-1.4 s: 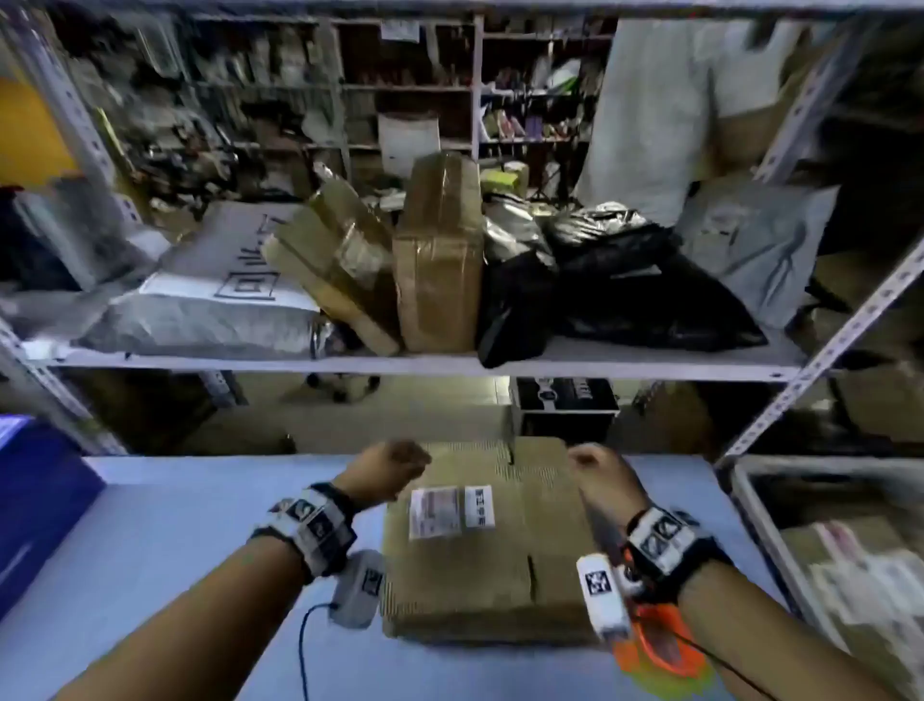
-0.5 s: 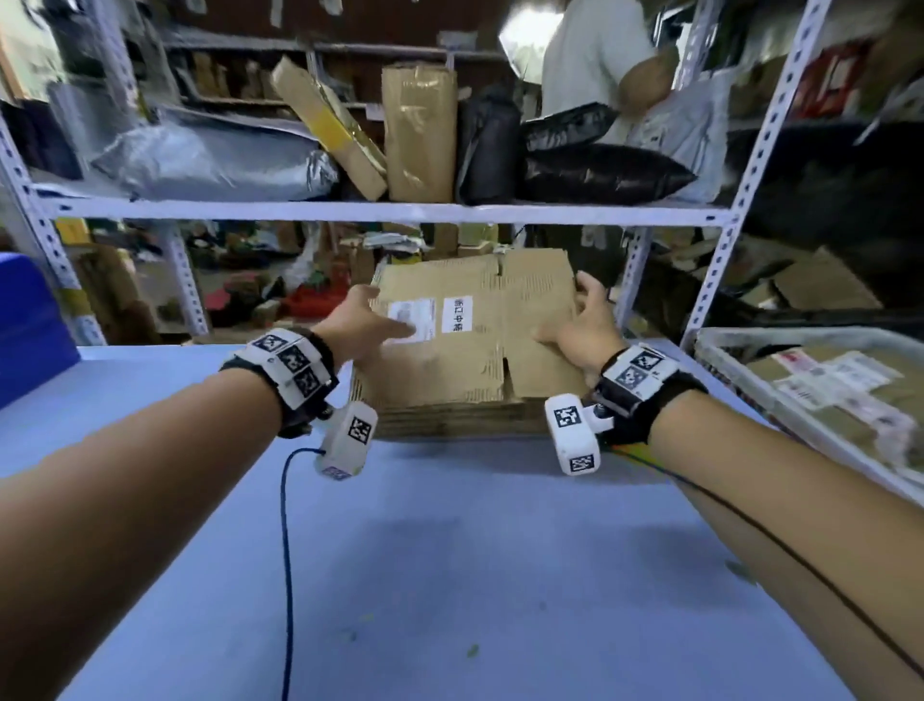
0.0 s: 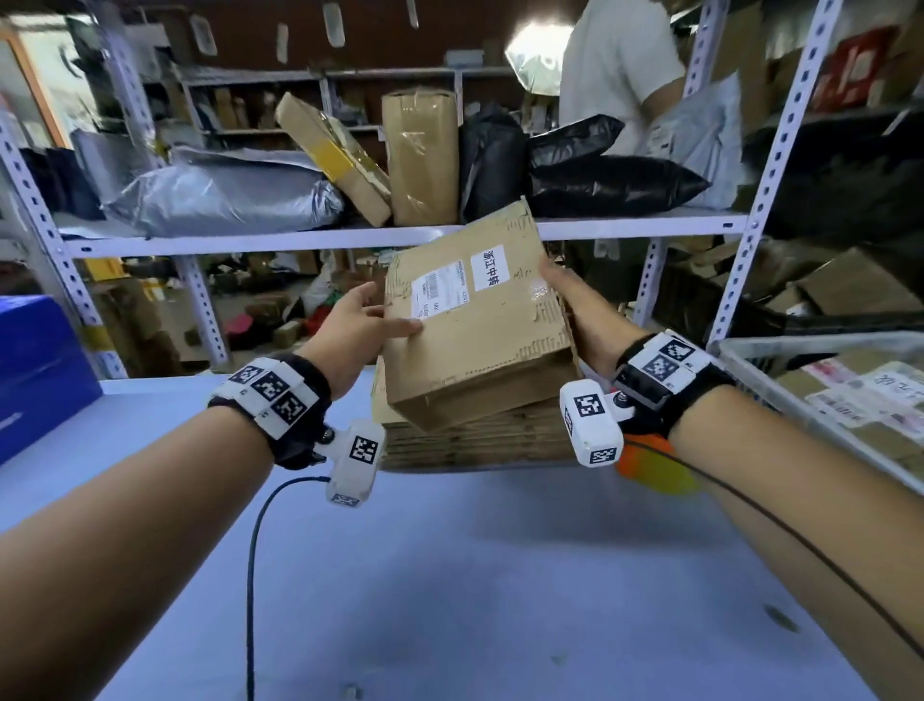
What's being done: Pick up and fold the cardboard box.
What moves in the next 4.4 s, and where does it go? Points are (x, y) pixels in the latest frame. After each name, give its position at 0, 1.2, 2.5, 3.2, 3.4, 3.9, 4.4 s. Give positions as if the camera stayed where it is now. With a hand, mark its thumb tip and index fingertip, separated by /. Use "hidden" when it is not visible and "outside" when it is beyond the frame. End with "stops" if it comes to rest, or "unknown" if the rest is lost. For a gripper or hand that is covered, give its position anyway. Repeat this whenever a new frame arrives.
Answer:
brown cardboard box with white labels: (474, 318) (498, 421) (495, 418) (512, 431) (517, 472) (510, 477) (512, 498)
left hand: (419, 328)/(386, 291) (445, 417)/(425, 322) (435, 336)/(429, 311) (440, 345)/(465, 340) (436, 362)/(465, 359) (438, 354)/(469, 353) (427, 370)/(465, 370)
right hand: (527, 263)/(537, 276) (548, 395)/(581, 272) (560, 332)/(569, 294) (557, 343)/(547, 351) (573, 358)/(560, 367) (583, 357)/(559, 362) (588, 369)/(562, 372)

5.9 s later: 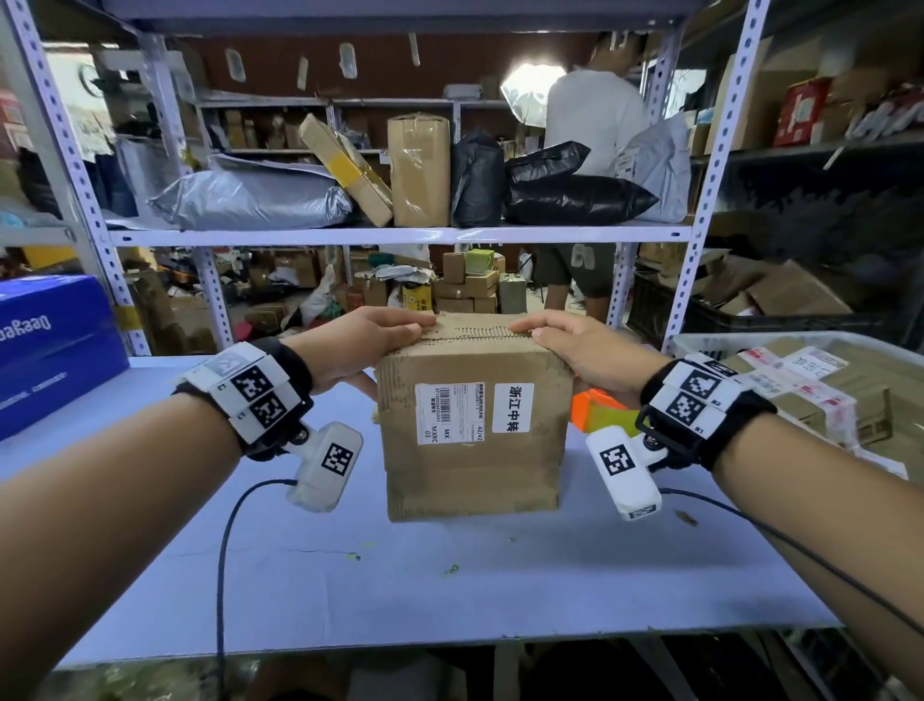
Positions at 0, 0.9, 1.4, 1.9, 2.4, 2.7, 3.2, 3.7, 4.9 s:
brown cardboard box with white labels: (474, 419) (506, 409) (485, 412) (517, 412) (471, 418) (460, 423) (470, 415) (475, 418) (483, 458)
left hand: (417, 325)/(437, 322) (452, 320)/(470, 327) (420, 376)/(433, 421) (430, 359)/(460, 421) (387, 406)/(387, 448) (376, 437)/(369, 462) (398, 431)/(382, 423) (389, 437)/(363, 405) (417, 384)/(421, 432)
right hand: (532, 329)/(507, 333) (560, 319)/(538, 334) (500, 321)/(520, 333) (537, 379)/(510, 321) (477, 392)/(458, 338) (467, 393)/(451, 364) (477, 378)/(468, 347) (486, 377)/(471, 346) (516, 444)/(488, 374)

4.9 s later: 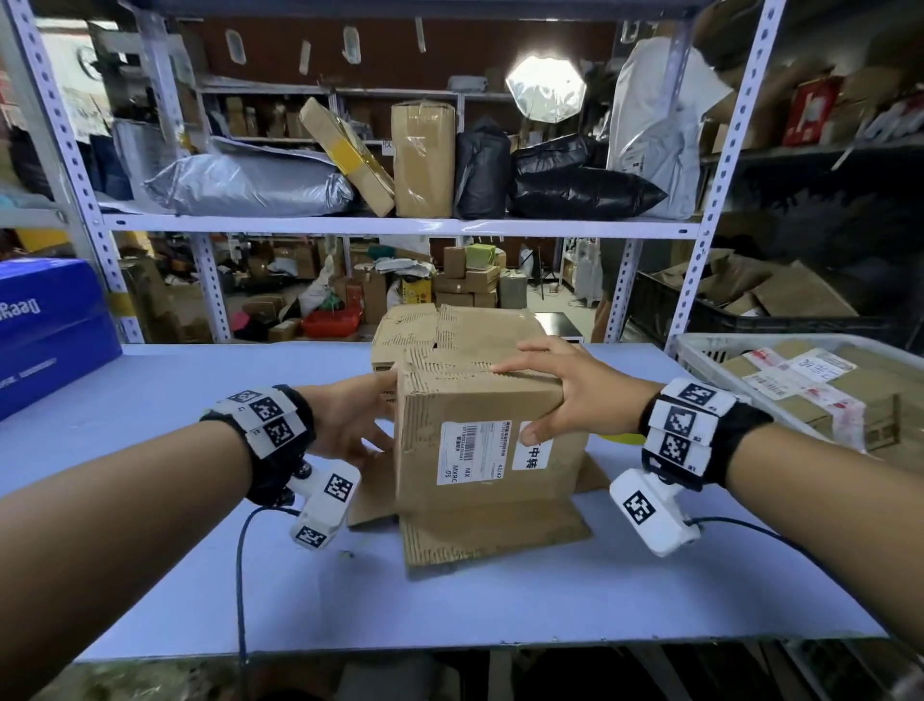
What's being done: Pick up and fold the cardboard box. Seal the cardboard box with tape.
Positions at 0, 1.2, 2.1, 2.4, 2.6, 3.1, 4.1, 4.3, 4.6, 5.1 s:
brown cardboard box with white labels: (484, 455) (475, 356) (507, 345) (499, 351) (474, 351) (472, 337) (479, 363) (475, 370) stops
orange tape dispenser with tape roll: (624, 435) (624, 435) (608, 419) (601, 409) (609, 365) (540, 305) (542, 297) (535, 312) stops
left hand: (417, 378)/(421, 427) (468, 402)/(469, 338) (479, 390)/(482, 332) (483, 393)/(484, 335) (483, 397)/(482, 338) (492, 394)/(489, 331) (498, 391)/(485, 331) (479, 332)/(473, 319) (460, 256)/(473, 300) (457, 284)/(461, 289)
right hand: (519, 442)/(491, 368) (481, 416)/(469, 339) (580, 369)/(615, 371) (583, 387)/(604, 382) (614, 347)/(619, 354) (526, 234)/(524, 270) (555, 291)/(533, 260) (555, 295)/(522, 275) stops

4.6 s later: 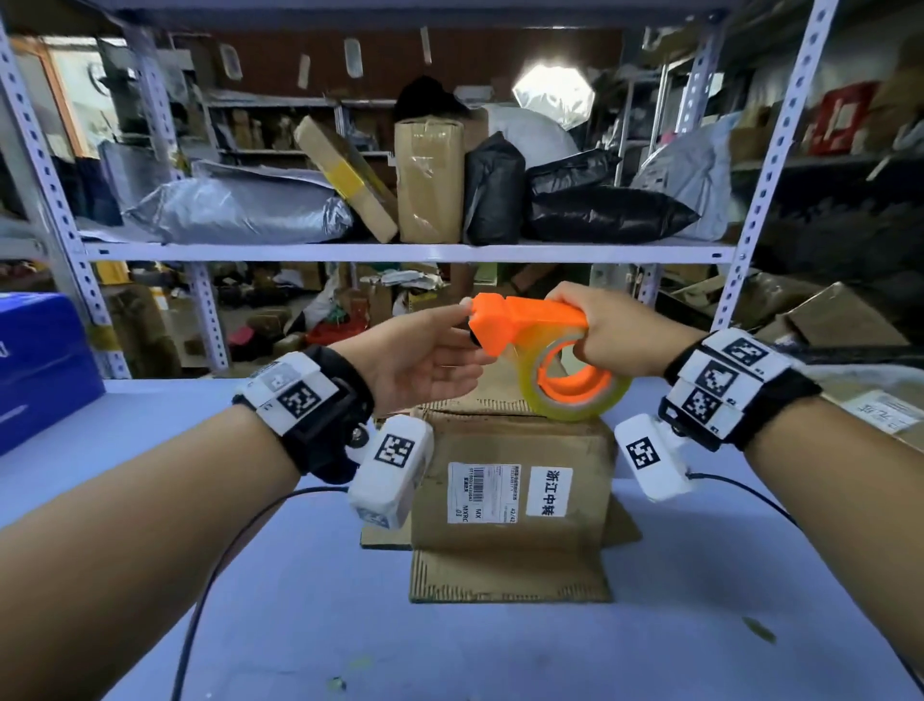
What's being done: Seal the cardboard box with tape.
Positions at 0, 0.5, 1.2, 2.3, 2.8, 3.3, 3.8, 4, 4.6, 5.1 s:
orange tape dispenser with tape roll: (552, 353) (553, 354) (556, 353) (545, 310) (567, 310) (579, 362) stops
left hand: (472, 302)/(488, 352) (470, 334)/(474, 341) (474, 332)/(476, 343) (423, 296)/(421, 298) (381, 294)/(382, 298) (370, 399)/(351, 418) (375, 423)/(373, 433) (386, 422)/(384, 432) (398, 433)/(407, 452) (408, 334)/(434, 343)
right hand: (581, 346)/(543, 321) (576, 348)/(544, 323) (577, 351)/(548, 322) (572, 309)/(535, 267) (588, 303)/(549, 264) (608, 329)/(551, 324) (608, 338)/(553, 327) (617, 342)/(563, 325) stops

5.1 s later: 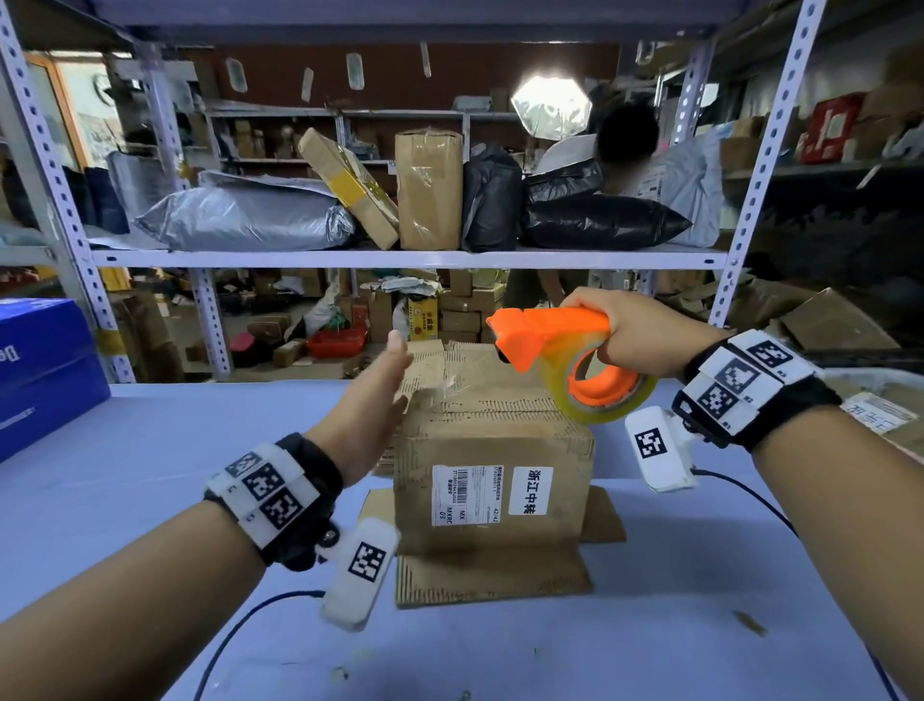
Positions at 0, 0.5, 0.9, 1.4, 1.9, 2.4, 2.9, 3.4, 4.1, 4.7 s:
orange tape dispenser with tape roll: (576, 361) (589, 360) (602, 363) (656, 408) (699, 457) (675, 475) (660, 482) (663, 484) (711, 480) (662, 484)
left hand: (408, 336)/(433, 346) (522, 431)/(473, 341) (524, 449)/(493, 361) (525, 450)/(487, 377) (524, 449)/(487, 378) (530, 451)/(516, 385) (594, 474)/(596, 399) (499, 419)/(467, 390) (562, 473)/(561, 395) (563, 472)/(567, 395)
right hand: (605, 347)/(558, 327) (606, 350)/(564, 325) (604, 342)/(558, 331) (662, 391)/(617, 383) (706, 461)/(670, 435) (683, 449)/(647, 439) (641, 460)/(602, 421) (650, 456)/(604, 426) (694, 459)/(646, 417) (638, 447)/(611, 442)

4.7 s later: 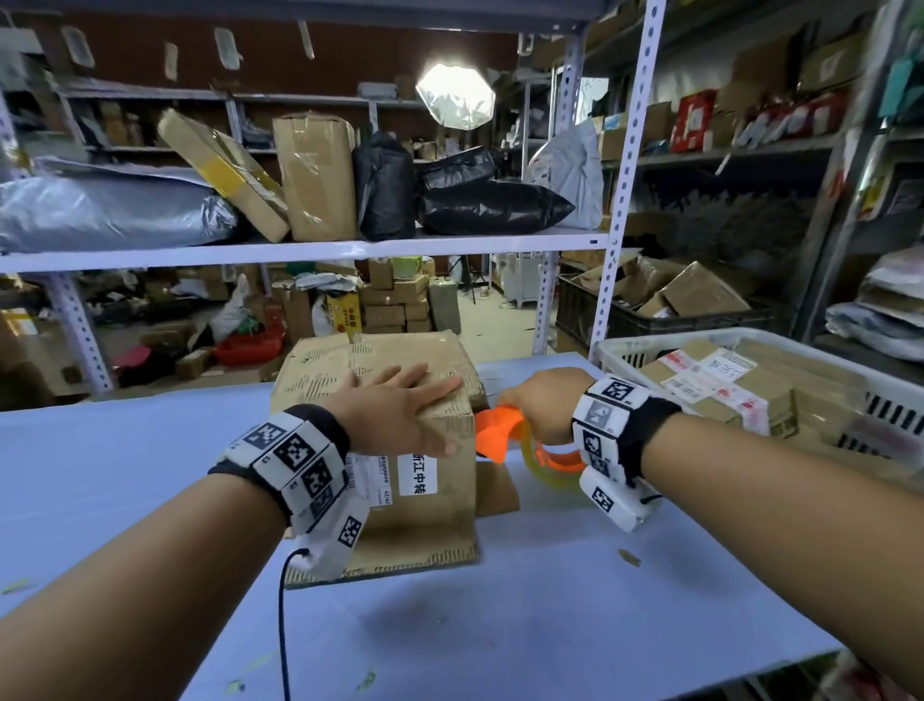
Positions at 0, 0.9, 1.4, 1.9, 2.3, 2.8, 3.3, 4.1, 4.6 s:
brown cardboard box with white labels: (401, 470) (400, 470) (402, 469) (390, 472) (390, 470) (390, 474) (367, 383) (379, 466) (390, 472)
orange tape dispenser with tape roll: (531, 444) (557, 432) (541, 416) stops
left hand: (459, 447)/(462, 374) (458, 449)/(458, 372) (458, 390)/(444, 365) (400, 403)/(387, 379) (339, 395)/(323, 367) (323, 397)/(309, 417) (229, 274)/(265, 306) (262, 367)/(229, 349) (244, 429)/(294, 423)
right hand: (532, 416)/(509, 415) (578, 443)/(590, 427) (433, 350)/(444, 344) (420, 392)/(446, 363) (426, 392)/(444, 366) (426, 391)/(443, 391) (457, 299)/(450, 330) (478, 365)/(487, 372) (472, 386)/(461, 396)

